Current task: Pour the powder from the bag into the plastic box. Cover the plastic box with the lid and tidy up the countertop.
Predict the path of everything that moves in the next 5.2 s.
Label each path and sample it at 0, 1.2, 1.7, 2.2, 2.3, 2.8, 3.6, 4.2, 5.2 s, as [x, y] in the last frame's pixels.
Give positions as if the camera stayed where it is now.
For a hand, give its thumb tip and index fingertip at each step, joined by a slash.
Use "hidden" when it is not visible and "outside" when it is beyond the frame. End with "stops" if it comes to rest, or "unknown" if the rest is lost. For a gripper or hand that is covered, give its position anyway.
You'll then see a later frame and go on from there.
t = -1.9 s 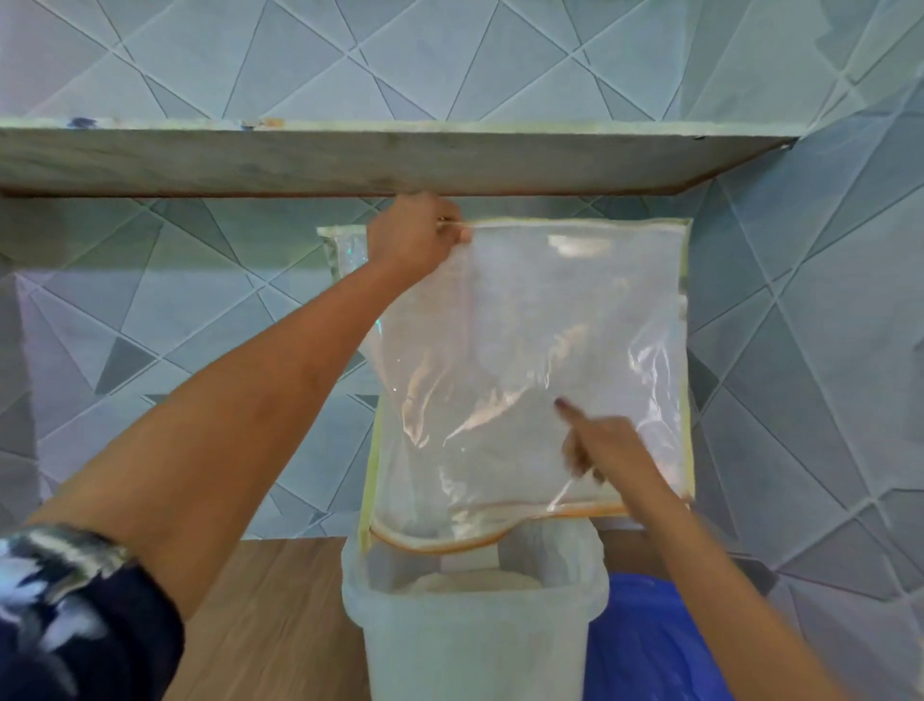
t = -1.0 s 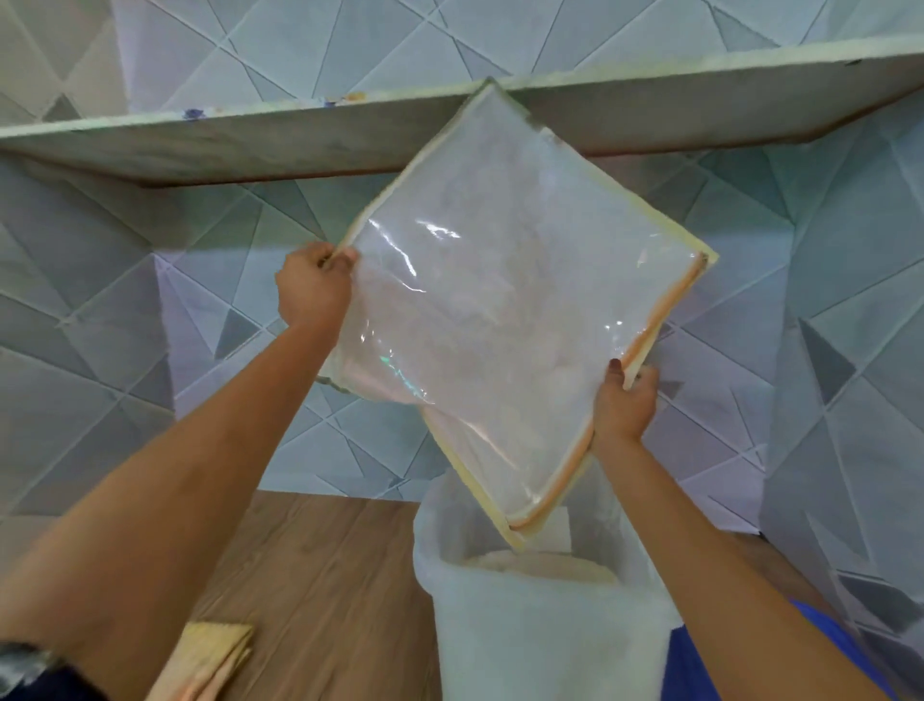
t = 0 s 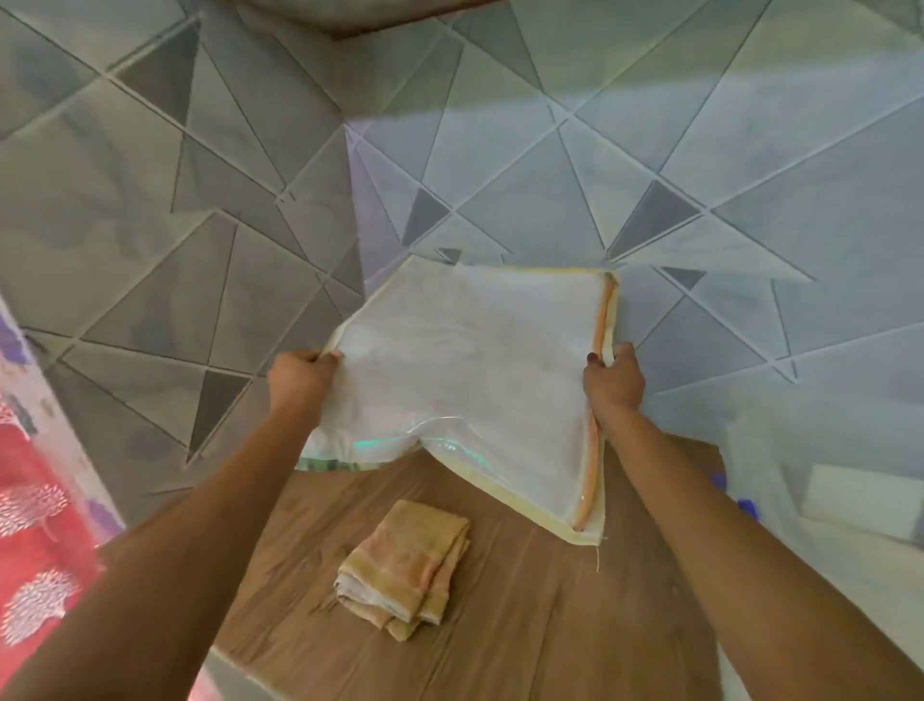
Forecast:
printed plastic zip bag: [469, 383] [494, 494] [490, 486] stops
blue plastic lid: outside outside outside outside outside outside outside [916, 266] [910, 443]
left hand: [336, 350]/[337, 365] [440, 494]/[430, 464] outside outside outside outside unknown
right hand: [597, 356]/[613, 351] [592, 516]/[611, 497] outside outside outside outside unknown

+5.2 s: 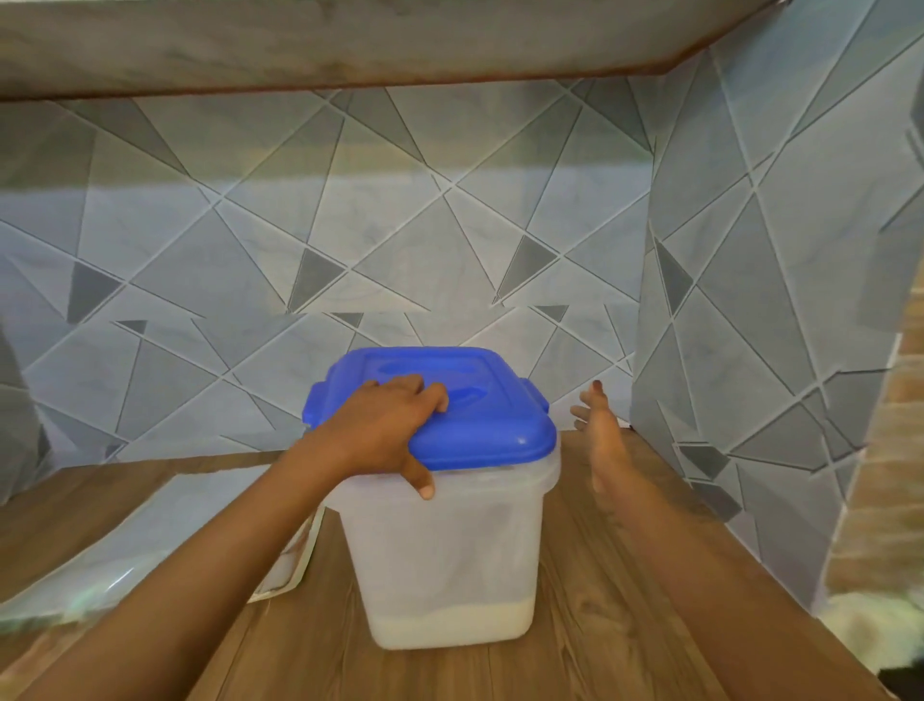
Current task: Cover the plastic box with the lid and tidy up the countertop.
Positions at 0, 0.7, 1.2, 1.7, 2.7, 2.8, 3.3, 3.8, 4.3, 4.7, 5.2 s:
translucent plastic box: [448, 542] [448, 542] [448, 542] [448, 542] [448, 550] [448, 553] [443, 541] [436, 460] [438, 434] [447, 430] [447, 430]
blue plastic lid: [440, 402] [441, 419] [447, 423] [443, 422] [443, 426] [441, 426] [441, 417] [436, 368] [435, 351] stops
left hand: [436, 487]/[444, 409] [440, 501]/[450, 436] [441, 492]/[454, 429] [328, 420]/[337, 452] [364, 399]/[343, 401] [365, 397]/[346, 397] [408, 452]/[390, 429] [406, 388]/[397, 377] [411, 367]/[402, 355] [363, 428]/[347, 400] [117, 516]/[103, 503]
right hand: [594, 384]/[576, 398] [554, 398]/[524, 421] [542, 400]/[521, 433] [541, 399]/[528, 437] [511, 391]/[525, 404] [510, 388]/[526, 396] [478, 441]/[489, 418] [455, 385]/[469, 373] [455, 366]/[465, 353] [405, 424]/[417, 400] [252, 498]/[273, 466]

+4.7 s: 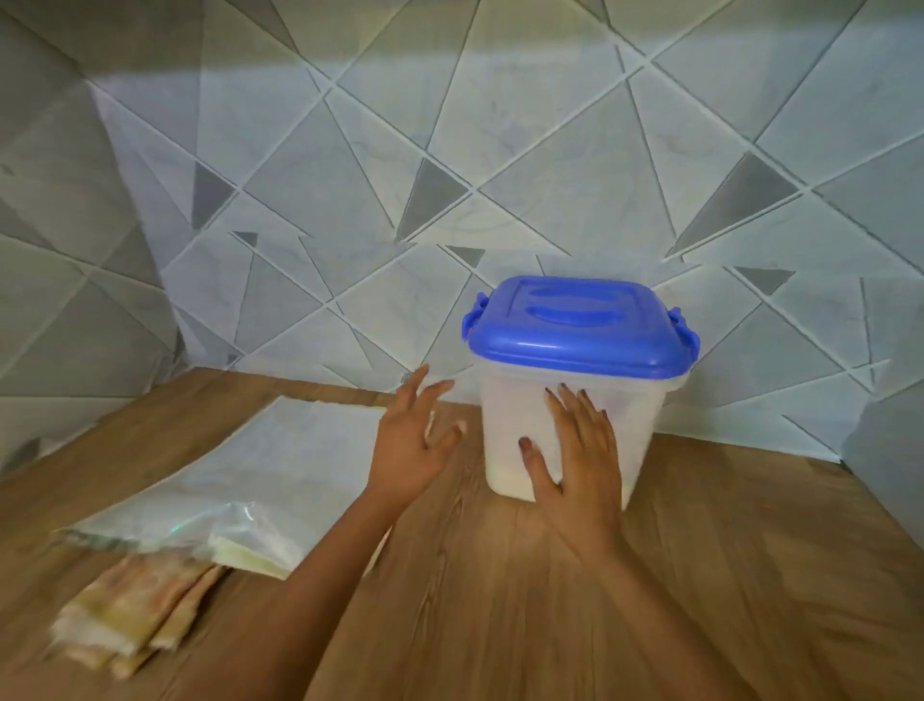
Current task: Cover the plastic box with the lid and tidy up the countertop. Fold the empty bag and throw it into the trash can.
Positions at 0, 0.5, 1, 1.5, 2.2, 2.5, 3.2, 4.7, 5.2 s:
printed plastic zip bag: [253, 484] [253, 484] [290, 487] [272, 474] [166, 428] [70, 561] [31, 556] [134, 467] [142, 495]
left hand: [466, 417]/[451, 373] [193, 458]/[185, 437] [222, 449]/[203, 447] [190, 420]/[192, 414] [1, 447]/[2, 433] outside [49, 470]/[55, 472] [22, 448]/[48, 425] [7, 531]/[60, 483]
right hand: [525, 430]/[546, 392] [329, 467]/[358, 430] [369, 473]/[426, 472] [379, 449]/[403, 441] [329, 411]/[338, 382] [277, 393]/[232, 397] [81, 300]/outside [231, 454]/[223, 423] unknown

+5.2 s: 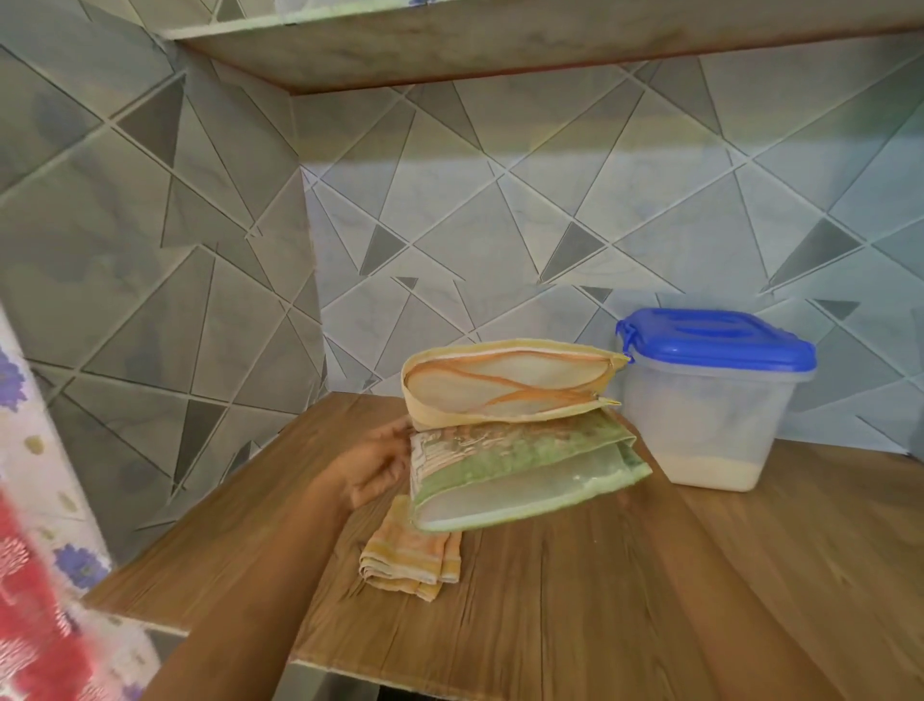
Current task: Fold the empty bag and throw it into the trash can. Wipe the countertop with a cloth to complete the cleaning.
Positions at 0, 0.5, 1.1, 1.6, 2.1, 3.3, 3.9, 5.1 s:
printed plastic zip bag: [517, 434] [533, 436] [415, 500] outside outside outside outside outside
left hand: [421, 462]/[450, 430] [487, 496]/[458, 412] [345, 493]/[338, 478] outside outside outside outside outside

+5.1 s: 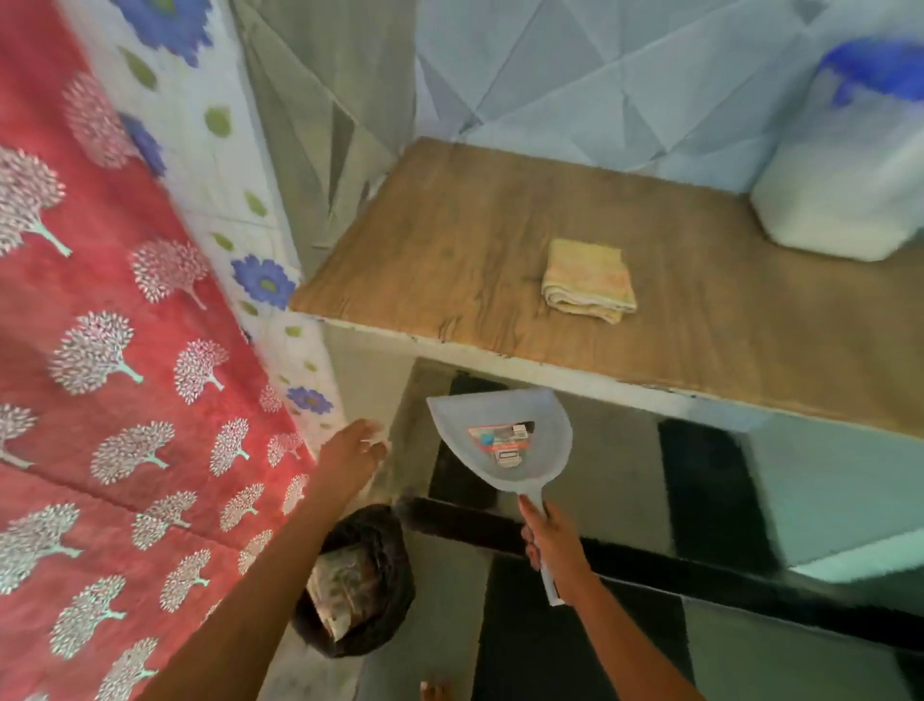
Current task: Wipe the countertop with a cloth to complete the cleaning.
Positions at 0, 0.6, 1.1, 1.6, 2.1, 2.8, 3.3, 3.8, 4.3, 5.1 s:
folded yellow-orange cloth: [588, 279] [588, 279] [594, 266] [439, 268] [712, 347] [779, 358] [706, 303] [617, 235] [668, 226] [761, 281]
grey plastic dustpan: [505, 445] [689, 421] [690, 432] [645, 422] [684, 429] [716, 434] [713, 429] [754, 431] [767, 442] [778, 438]
left hand: [385, 448]/[382, 431] [627, 307]/[612, 297] [609, 293]/[589, 255] [454, 285]/[435, 257] [699, 373]/[717, 346] [738, 373]/[766, 350] [681, 326]/[700, 306] [613, 257]/[609, 234] [655, 252]/[670, 227] [726, 301]/[752, 287]
right hand: [518, 498]/[522, 524] [698, 462]/[706, 494] [695, 476]/[698, 491] [644, 462]/[648, 482] [669, 462]/[663, 472] [716, 468]/[714, 472] [722, 462]/[714, 472] [760, 464]/[754, 472] [747, 460]/[747, 459] [772, 470]/[772, 466]

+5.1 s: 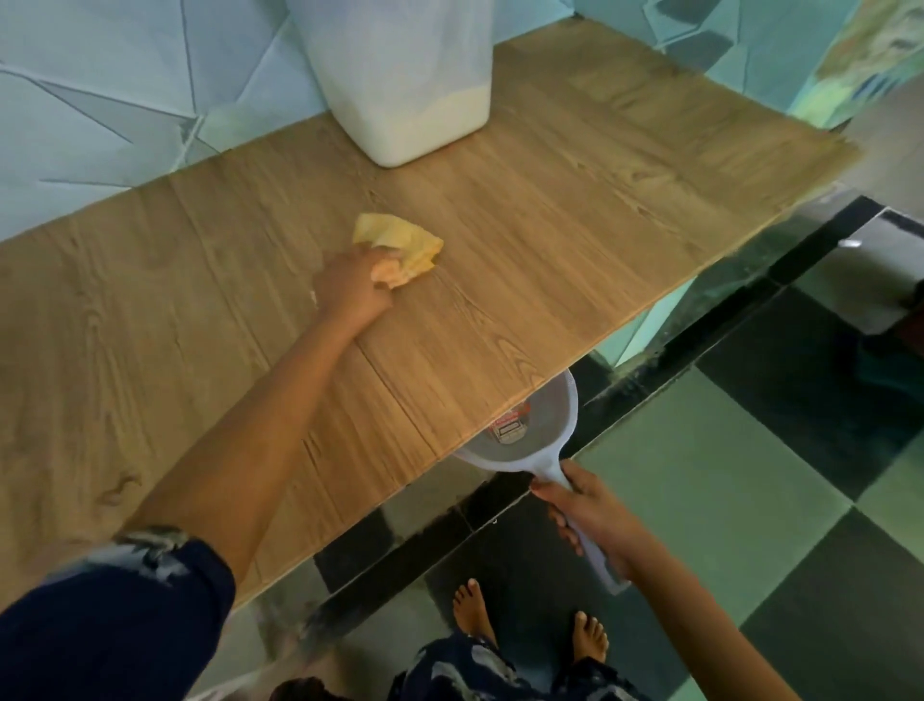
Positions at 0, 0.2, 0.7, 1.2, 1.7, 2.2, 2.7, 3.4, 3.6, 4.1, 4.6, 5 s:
folded yellow-orange cloth: [396, 249] [487, 330] [383, 391] [414, 251] [460, 201] [657, 214] [746, 227] [758, 137] [847, 204] [789, 229] [545, 302] [459, 586]
grey plastic dustpan: [520, 429] [522, 430] [559, 454] [585, 424] [600, 386] [664, 348] [763, 292] [798, 256] [807, 268] [783, 290] [674, 396] [547, 549]
left hand: [383, 293]/[397, 255] [472, 367]/[499, 326] [389, 426]/[382, 379] [424, 278]/[403, 245] [475, 227]/[464, 190] [652, 240]/[640, 204] [757, 259]/[737, 226] [748, 170]/[754, 139] [828, 222]/[839, 203] [766, 253]/[782, 223] [548, 338]/[543, 298] [456, 618]/[430, 551]
right hand: [532, 486]/[530, 480] [541, 488]/[534, 480] [601, 513]/[593, 511] [629, 485]/[624, 478] [639, 452]/[631, 447] [697, 411]/[692, 404] [787, 349]/[787, 345] [826, 307]/[825, 301] [829, 310]/[825, 306] [806, 334]/[806, 327] [728, 452]/[718, 449] [608, 604]/[602, 596]

